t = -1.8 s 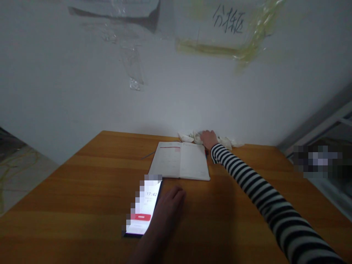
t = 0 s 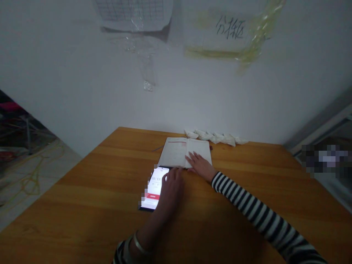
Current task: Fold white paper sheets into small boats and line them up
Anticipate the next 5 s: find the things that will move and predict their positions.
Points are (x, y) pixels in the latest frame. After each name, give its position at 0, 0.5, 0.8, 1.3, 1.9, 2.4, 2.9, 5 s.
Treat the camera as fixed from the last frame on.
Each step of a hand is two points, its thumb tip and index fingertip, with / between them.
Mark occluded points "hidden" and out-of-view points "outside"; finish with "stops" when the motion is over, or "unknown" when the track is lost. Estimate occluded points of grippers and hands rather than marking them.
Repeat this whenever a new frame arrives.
open notebook: (186, 153) (187, 153) (188, 154) (188, 151) (188, 159) (196, 193) (203, 196) (205, 198)
white paper sheet: hidden hidden hidden hidden hidden (213, 194) (222, 199) (204, 188)
left hand: (179, 181)/(181, 170) (166, 175)/(161, 161) (167, 173)/(164, 160) (182, 165)/(186, 158) (180, 175)/(188, 167) (178, 224)/(193, 215) (202, 235)/(215, 211) (187, 176)/(189, 171)
right hand: (189, 170)/(186, 158) (191, 167)/(186, 161) (191, 168)/(187, 162) (195, 169)/(191, 162) (200, 184)/(195, 174) (222, 188)/(217, 179) (230, 173)/(226, 168) (188, 182)/(185, 171)

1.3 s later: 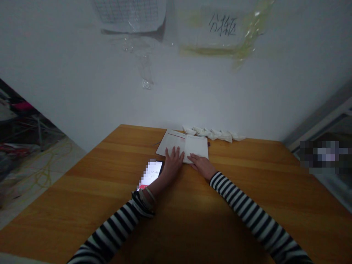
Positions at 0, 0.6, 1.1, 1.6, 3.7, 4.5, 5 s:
open notebook: (185, 147) (185, 154) (190, 185) (197, 188) (198, 189) stops
white paper sheet: hidden hidden (207, 186) (216, 192) (198, 180) (189, 192) (191, 191)
left hand: (179, 160)/(183, 153) (176, 169)/(184, 162) (173, 212)/(187, 204) (194, 223)/(208, 201) (183, 170)/(185, 165) (175, 171)/(175, 163) (181, 174)/(175, 164)
right hand: (192, 164)/(188, 158) (195, 177)/(191, 169) (216, 181)/(211, 173) (225, 167)/(221, 163) (182, 174)/(181, 165) (203, 166)/(200, 160) (202, 165)/(200, 160)

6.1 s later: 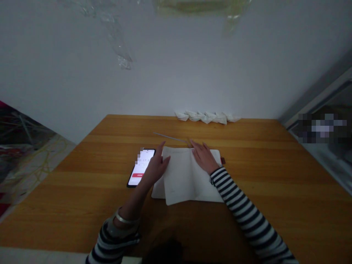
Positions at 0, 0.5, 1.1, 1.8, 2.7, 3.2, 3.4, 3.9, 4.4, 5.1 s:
white paper sheet: (179, 175) (178, 178) (177, 179) (173, 178) (171, 180) (170, 179) (169, 179) (125, 141) (197, 130) (210, 135)
left hand: (170, 157)/(164, 144) (166, 164)/(159, 153) (171, 172)/(156, 159) (170, 188)/(161, 162) (164, 198)/(158, 171) (165, 202)/(152, 170) (162, 203)/(151, 170) (141, 161)/(127, 139) (178, 141)/(181, 140) (194, 140)/(197, 137)
right hand: (193, 151)/(190, 141) (197, 150)/(193, 141) (196, 150)/(193, 142) (196, 150)/(193, 142) (197, 150)/(194, 141) (196, 150)/(193, 142) (196, 150)/(194, 142) (196, 150)/(193, 142) (196, 150)/(192, 143) (212, 143)/(208, 139)

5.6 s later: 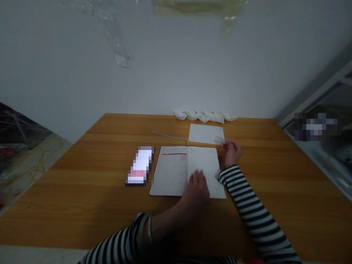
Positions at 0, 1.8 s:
left hand: (207, 196)/(204, 177) (174, 157)/(170, 144)
right hand: (230, 143)/(227, 141) (184, 157)/(180, 147)

